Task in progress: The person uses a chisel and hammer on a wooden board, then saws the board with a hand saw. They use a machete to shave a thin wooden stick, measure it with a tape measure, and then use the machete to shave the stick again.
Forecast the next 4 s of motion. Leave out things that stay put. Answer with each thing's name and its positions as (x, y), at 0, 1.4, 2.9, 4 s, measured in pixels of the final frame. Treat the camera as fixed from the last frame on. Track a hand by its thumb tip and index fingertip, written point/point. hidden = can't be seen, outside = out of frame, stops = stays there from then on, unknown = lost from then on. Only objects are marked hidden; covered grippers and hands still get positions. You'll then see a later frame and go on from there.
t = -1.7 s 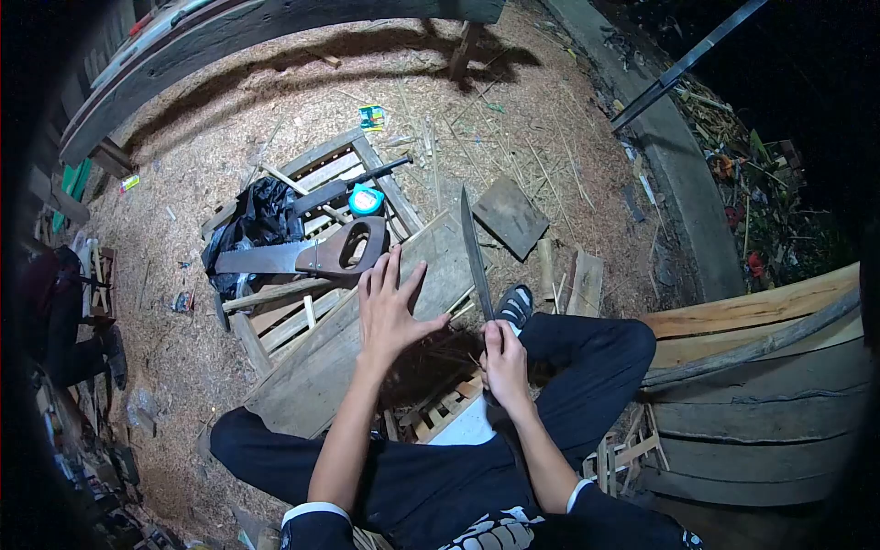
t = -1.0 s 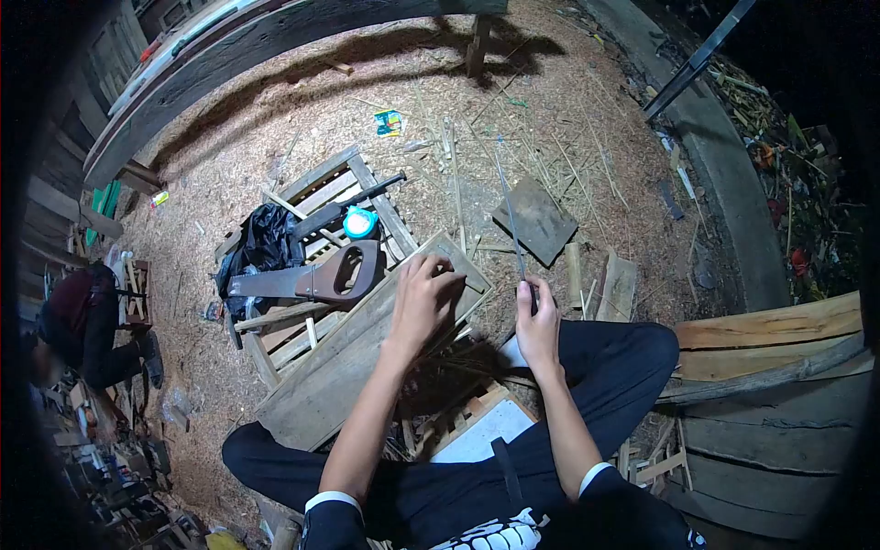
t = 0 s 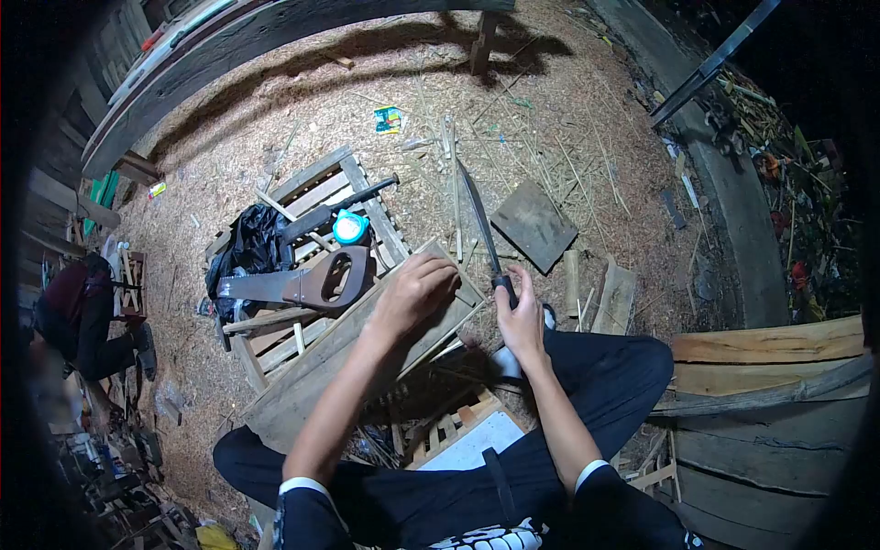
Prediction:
left hand: (449, 287)/(452, 272) (419, 309)/(415, 295) (415, 304)/(408, 280) (412, 306)/(404, 281)
right hand: (500, 282)/(514, 260) (455, 296)/(462, 282) (453, 295)/(455, 294) (445, 301)/(454, 293)

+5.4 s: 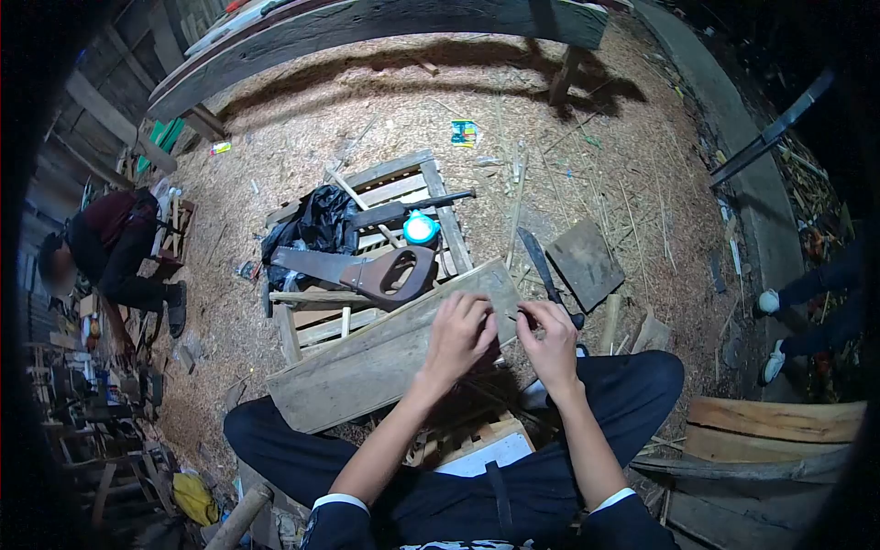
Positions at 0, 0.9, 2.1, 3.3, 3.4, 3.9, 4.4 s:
hand saw: (353, 271) (337, 265) (524, 320) (519, 339) (522, 340) (470, 296) (366, 252)
left hand: (491, 317)/(487, 306) (361, 304)/(346, 278) (497, 344)/(504, 295) (497, 345)/(504, 297) (500, 346)/(509, 297) (455, 331)/(450, 296) (390, 339)/(374, 305)
right hand: (520, 316)/(521, 303) (366, 289)/(356, 257) (536, 364)/(548, 347) (531, 376)/(547, 358) (535, 376)/(549, 359) (499, 350)/(509, 324) (414, 292)/(397, 266)

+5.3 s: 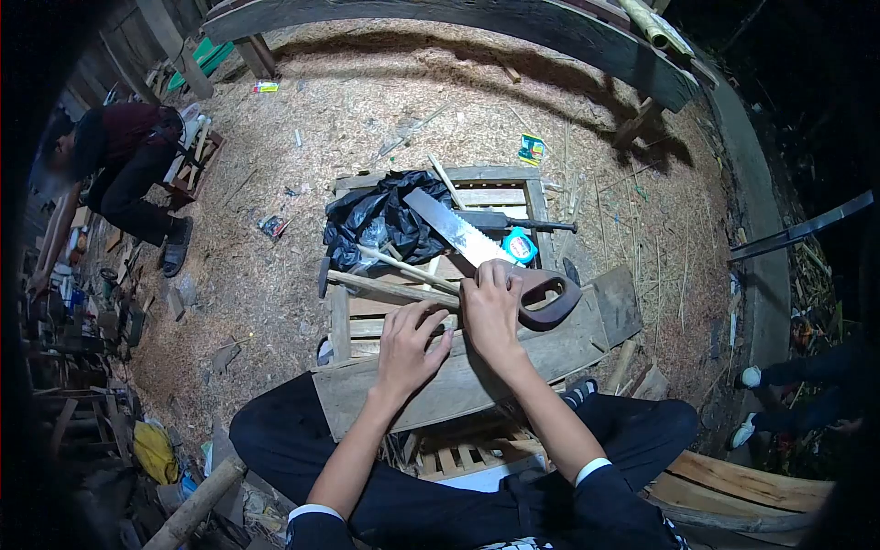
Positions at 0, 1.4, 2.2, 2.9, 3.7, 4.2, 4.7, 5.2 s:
thin wooden stick: (448, 186) (440, 196) (420, 125) (587, 213) (496, 376) (478, 389) (482, 390) (451, 383)
dark metal chisel: (509, 221) (509, 221) (519, 224) (491, 246) stops
left hand: (447, 331)/(444, 310) (433, 261)/(444, 236) (426, 295)/(430, 262) (513, 303)/(509, 251) (496, 401)/(491, 357) (464, 421)/(481, 366) (467, 387)/(471, 375) (437, 386)/(436, 374)
right hand: (468, 291)/(472, 287) (442, 197)/(450, 200) (423, 119)/(421, 115) (575, 217)/(575, 188) (576, 350)/(595, 330) (560, 377)/(579, 360) (568, 379)/(579, 364) (555, 377)/(568, 358)

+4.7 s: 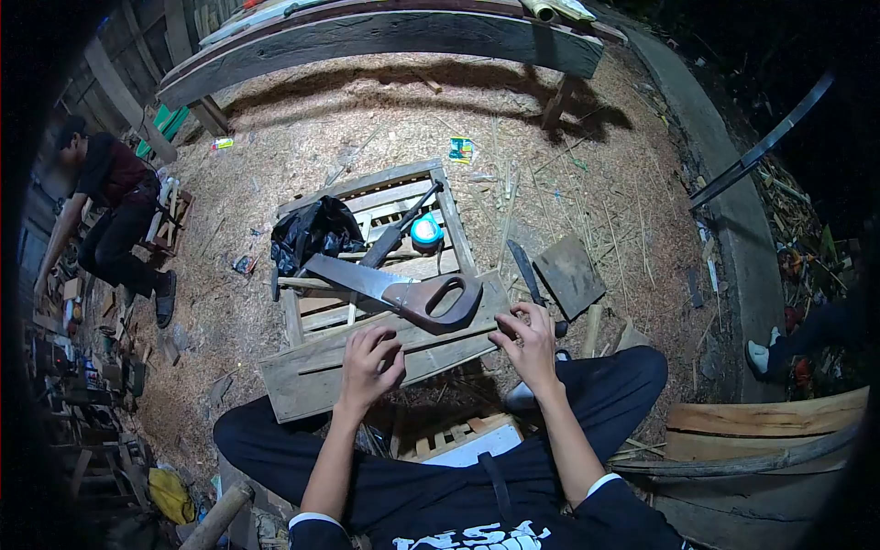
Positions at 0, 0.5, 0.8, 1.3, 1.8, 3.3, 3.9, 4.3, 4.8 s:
hand saw: (395, 291) (395, 291) (395, 291) (395, 291) (395, 291) (395, 291) (409, 293) (435, 281) (408, 298)
thin wooden stick: (406, 351) (382, 351) (382, 352) (384, 351) (383, 349) (378, 351) (362, 357) (356, 354) (329, 349)
left hand: (397, 353)/(396, 341) (372, 357)/(368, 344) (407, 353)/(404, 338) (426, 342)/(425, 325) (426, 341)/(424, 322) (424, 341)/(420, 322) (410, 347)/(409, 335) (404, 348)/(398, 339) (356, 329)/(352, 318)
right hand: (493, 332)/(501, 316) (481, 333)/(490, 314) (484, 331)/(488, 321) (501, 325)/(507, 317) (494, 320)/(496, 321) (479, 312)/(485, 302) (436, 329)/(445, 314) (451, 333)/(470, 328) (430, 349)/(445, 345)

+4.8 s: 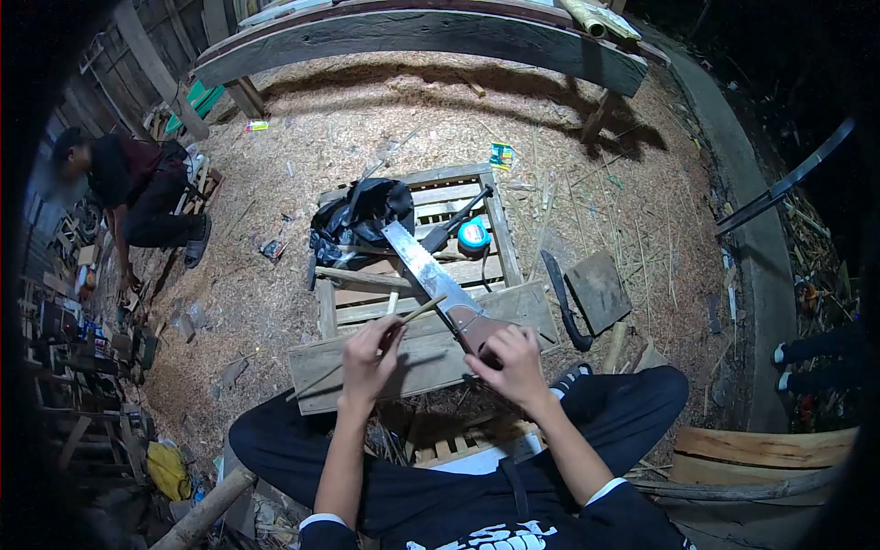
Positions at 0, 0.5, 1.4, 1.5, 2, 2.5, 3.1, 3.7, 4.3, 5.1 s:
blue and pink tape measure: (473, 236) (471, 234) (552, 304) (554, 314) (536, 329) (496, 343) (482, 359) (475, 361) (464, 357) (483, 358)
thin wooden stick: (371, 345) (401, 330) (500, 334) (502, 342) (487, 358) (472, 387) (463, 338) (453, 333) (441, 329) (473, 377)
left hand: (400, 328)/(398, 316) (444, 298)/(444, 283) (510, 321)/(505, 308) (515, 331)/(508, 317) (502, 341)/(499, 325) (472, 345)/(473, 325) (454, 336)/(460, 319) (452, 321)/(453, 316) (435, 310)/(442, 306) (458, 328)/(461, 319)
right hand: (473, 354)/(489, 350) (469, 249)/(479, 212) (543, 310)/(550, 277) (544, 321)/(549, 287) (524, 329)/(542, 300) (485, 340)/(495, 312) (468, 361)/(473, 318) (462, 366)/(465, 326) (451, 362)/(455, 321) (468, 357)/(475, 328)

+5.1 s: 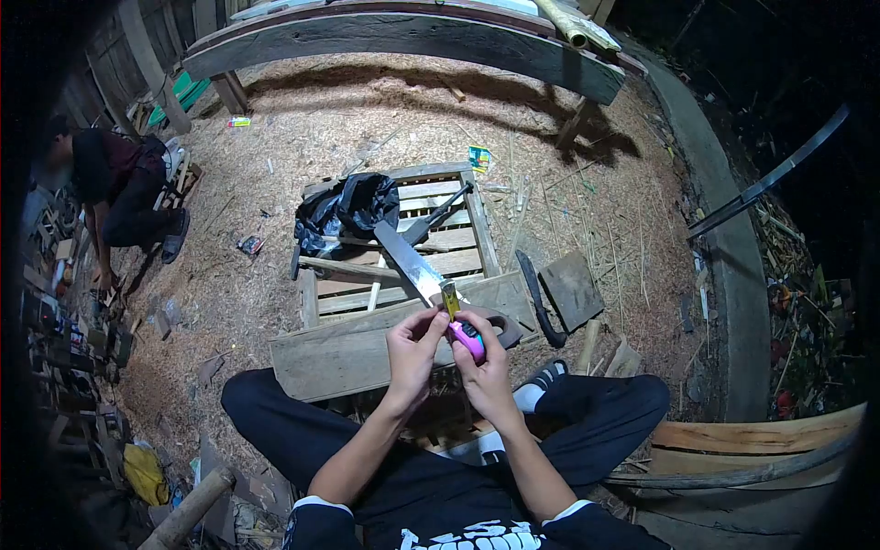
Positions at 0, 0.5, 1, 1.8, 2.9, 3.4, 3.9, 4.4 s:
hand saw: (433, 287) (433, 287) (433, 287) (433, 287) (433, 287) (433, 287) (439, 289) (539, 284)
blue and pink tape measure: (467, 340) (463, 343) (460, 345) (481, 338) (499, 283) (454, 249) (462, 256) (462, 256)
thin wooden stick: (458, 360) (450, 362) (443, 368) (436, 357) (348, 315) (340, 322) (362, 322) (400, 322)
left hand: (442, 312)/(444, 304) (439, 315)/(442, 307) (436, 317)/(441, 309) (442, 317)/(446, 310) (408, 282)/(403, 269) (394, 298)/(390, 291) (416, 302)/(414, 293) (466, 304)/(463, 296)
right hand: (453, 338)/(460, 310) (450, 340)/(458, 312) (443, 343)/(454, 315) (469, 333)/(480, 311) (489, 288)/(510, 248) (447, 262)/(454, 220) (453, 339)/(471, 285) (527, 324)/(565, 297)

